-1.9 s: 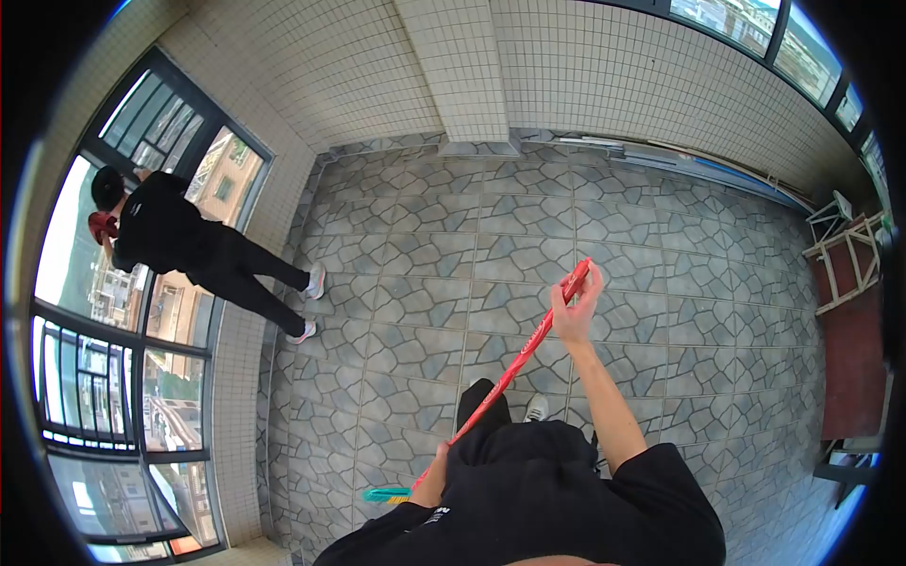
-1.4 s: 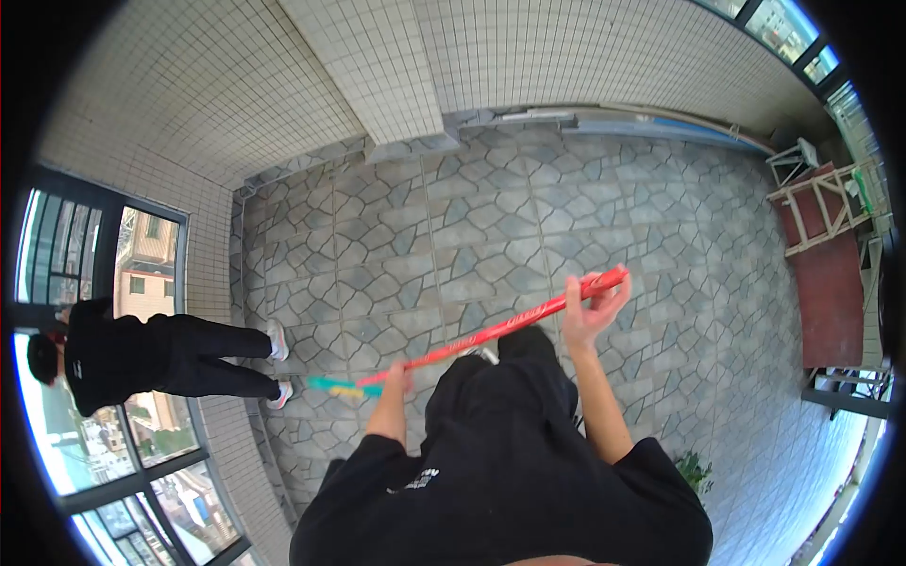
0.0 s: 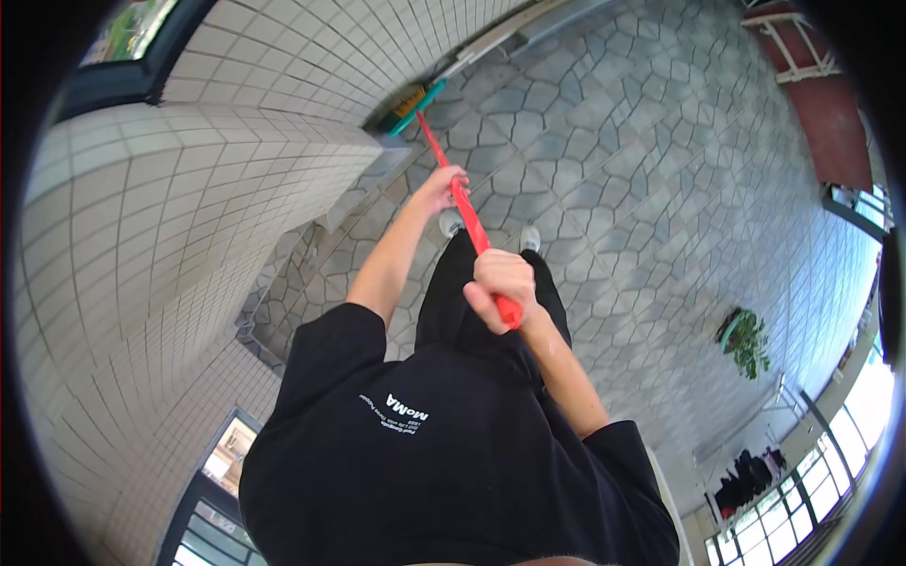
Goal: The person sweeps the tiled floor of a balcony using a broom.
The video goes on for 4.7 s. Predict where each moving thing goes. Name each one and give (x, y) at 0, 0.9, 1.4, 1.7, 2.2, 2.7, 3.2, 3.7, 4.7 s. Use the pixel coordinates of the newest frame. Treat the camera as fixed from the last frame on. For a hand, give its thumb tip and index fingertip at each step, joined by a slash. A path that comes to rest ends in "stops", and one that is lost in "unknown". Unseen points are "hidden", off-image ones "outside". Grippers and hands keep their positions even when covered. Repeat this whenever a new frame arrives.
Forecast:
broom with red handle and green head: (449, 173) (580, 273) (611, 301) (604, 321) (608, 319) (610, 327) (610, 324) (638, 342) (496, 295)
left hand: (466, 169)/(463, 173) (496, 319)/(483, 305) (635, 284)/(641, 265) (654, 333)/(655, 322) (584, 320)/(582, 307) (560, 226)/(557, 214) (443, 237)/(441, 233) (492, 212)/(497, 205) (396, 280)/(399, 279)
right hand: (469, 290)/(495, 297) (567, 354)/(572, 339) (613, 330)/(611, 324) (614, 362)/(609, 358) (664, 399)/(661, 397) (638, 371)/(632, 370) (638, 351)/(633, 352) (691, 366)/(685, 363) (420, 203)/(464, 222)

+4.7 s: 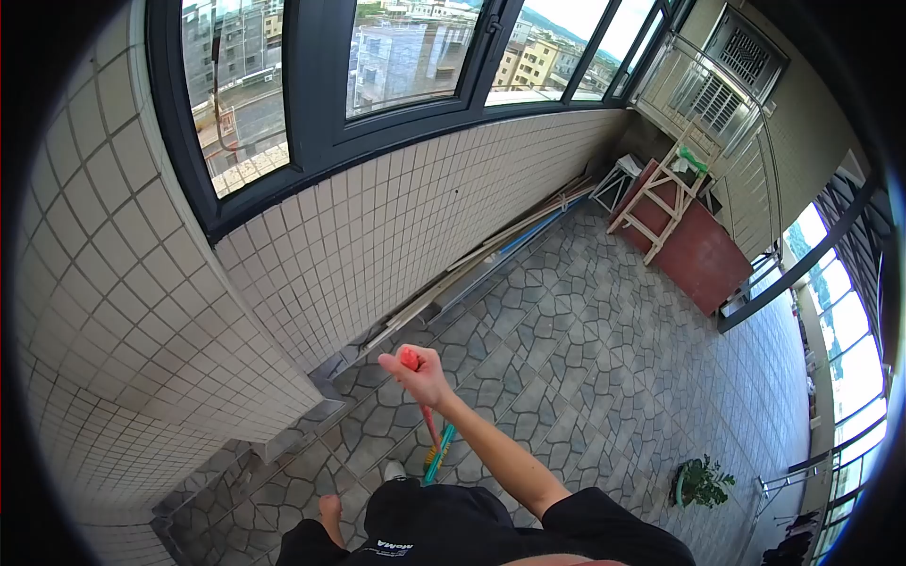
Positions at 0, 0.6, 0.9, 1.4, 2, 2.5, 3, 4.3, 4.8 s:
broom with red handle and green head: (429, 420) (438, 446) (423, 465) (411, 447) (503, 468) (576, 503) (466, 527) outside (586, 542)
left hand: (334, 497)/(337, 497) (402, 438)/(403, 441) (408, 454)/(408, 460) (393, 413)/(398, 424) (513, 461)/(489, 456) (561, 491)/(554, 492) (442, 499)/(437, 490) outside outside/(435, 565)
right hand: (384, 356)/(406, 374) (384, 438)/(409, 448) (389, 487)/(413, 498) (422, 504)/(441, 513) (569, 492)/(568, 498) (640, 517)/(650, 521) outside (666, 558)/outside (623, 524)/(613, 537)

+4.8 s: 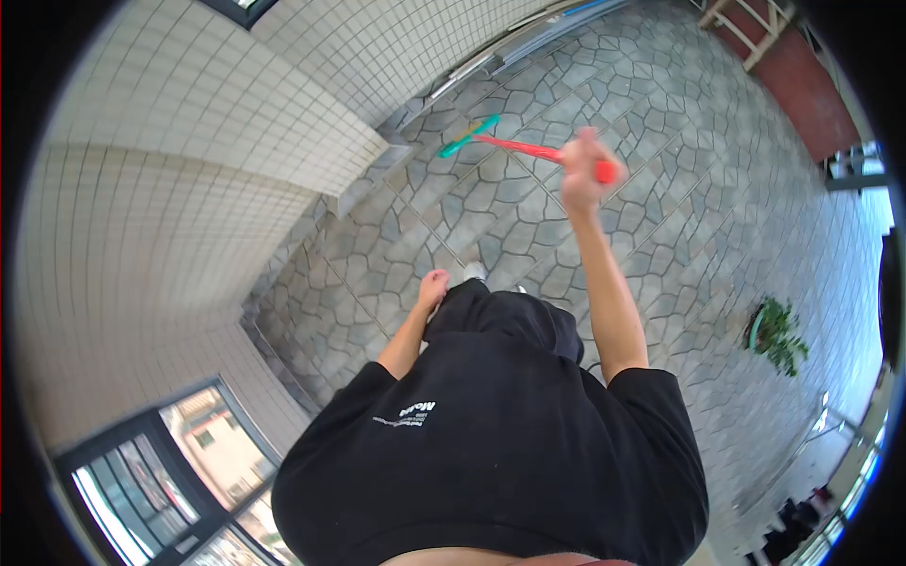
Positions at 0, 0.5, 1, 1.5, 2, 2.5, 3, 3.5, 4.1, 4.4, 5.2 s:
broom with red handle and green head: (527, 149) (512, 172) (552, 248) (626, 354) (551, 311) (599, 349) (682, 438) (614, 434) (623, 430) (683, 462) (643, 470)
left hand: (448, 276)/(447, 272) (410, 277)/(412, 280) (528, 259)/(541, 244) (605, 356)/(594, 343) (537, 317)/(524, 308) (584, 343)/(584, 330) (670, 427)/(669, 420) (597, 412)/(594, 401) (608, 408)/(607, 398) (676, 444)/(672, 439) (621, 438)/(617, 436)
right hand: (581, 135)/(578, 166) (495, 184)/(503, 203) (553, 300)/(563, 316) (656, 429)/(656, 440) (563, 390)/(582, 391) (634, 424)/(636, 433) (708, 496)/(705, 505) (641, 509)/(653, 510) (649, 494)/(650, 501) (714, 516)/(708, 519) (670, 527)/(675, 528)

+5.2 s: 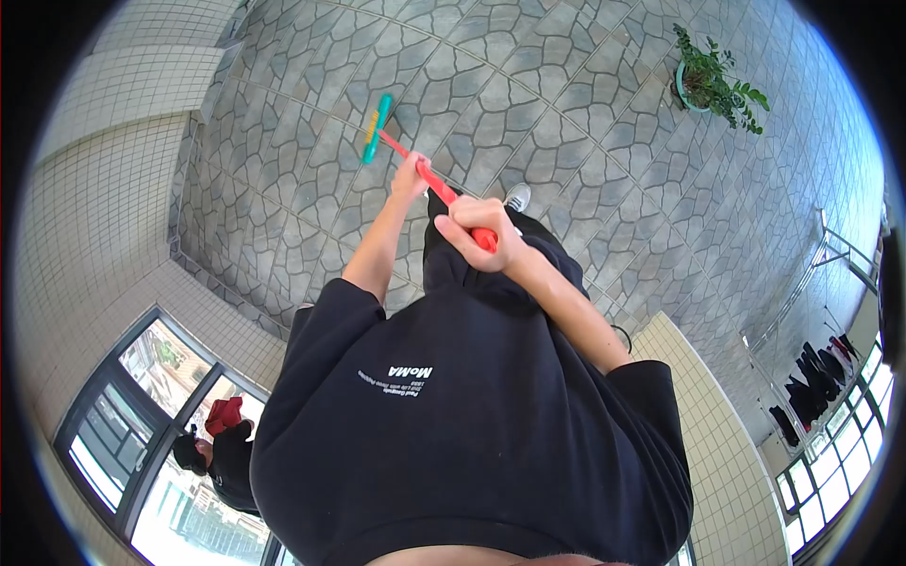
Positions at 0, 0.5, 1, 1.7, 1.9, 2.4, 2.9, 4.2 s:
broom with red handle and green head: (418, 166) (591, 216) (600, 236) (607, 248) (665, 268) (718, 333) (672, 273) (732, 414)
left hand: (428, 163)/(424, 163) (579, 206)/(575, 202) (555, 208)/(544, 196) (563, 214)/(561, 216) (620, 243)/(624, 239) (682, 317)/(684, 313) (631, 255)/(632, 250) (686, 388)/(696, 377)
right hand: (443, 225)/(475, 236) (609, 300)/(636, 315) (662, 349)/(649, 338) (673, 318)/(662, 323) (699, 342)/(694, 352) (743, 402)/(736, 412) (699, 360)/(695, 372) (726, 438)/(715, 440)

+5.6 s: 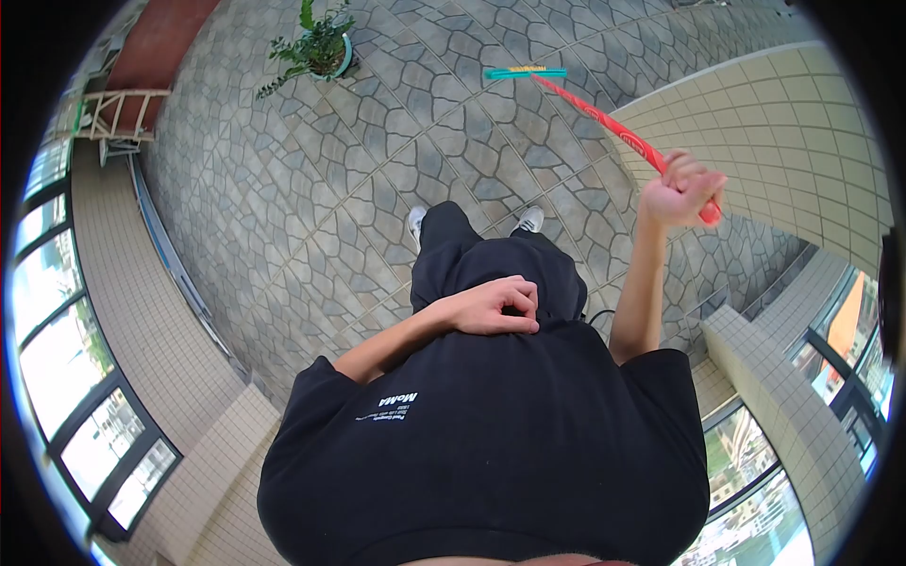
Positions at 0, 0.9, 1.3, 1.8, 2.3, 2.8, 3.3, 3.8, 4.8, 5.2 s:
broom with red handle and green head: (595, 113) (462, 164) (503, 129) (493, 175) (531, 113) (527, 22) (520, 58) (477, 10) outside outside
left hand: (535, 329)/(525, 329) (347, 293)/(351, 290) (338, 292)/(343, 289) (369, 290)/(358, 272) (423, 186)/(425, 187) (387, 43)/(391, 37) (480, 73)/(475, 76) (475, 30)/(487, 53) outside outside
right hand: (723, 180)/(686, 192) (553, 261)/(519, 280) (612, 184)/(567, 202) (543, 242)/(511, 262) (600, 168)/(570, 188) (626, 83)/(575, 90) (437, 303)/(409, 255) outside/(500, 33) outside unknown

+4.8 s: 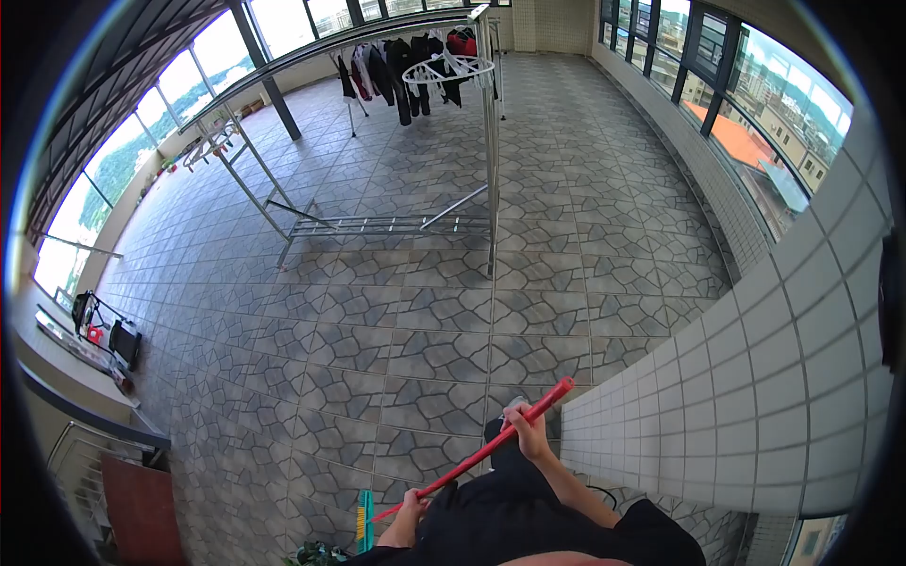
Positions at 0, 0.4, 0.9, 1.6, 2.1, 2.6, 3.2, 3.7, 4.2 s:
broom with red handle and green head: (439, 483) (466, 360) (526, 216) (564, 176) (567, 131) (569, 104) (544, 75) (534, 65) (538, 61)
left hand: (414, 487)/(421, 490) (437, 393)/(434, 398) (506, 256)/(503, 267) (563, 183)/(557, 189) (575, 138)/(575, 143) (574, 109)/(575, 112) (559, 93)/(559, 96) (545, 68)/(546, 70) (545, 62)/(545, 64)
right hand: (510, 411)/(508, 420) (506, 254)/(515, 275) (592, 142)/(592, 158) (674, 62)/(666, 48) (642, 49)/(644, 43) (621, 64)/(619, 69) (613, 12)/(606, 7) (588, 7)/(580, 3) (573, 6)/(566, 2)

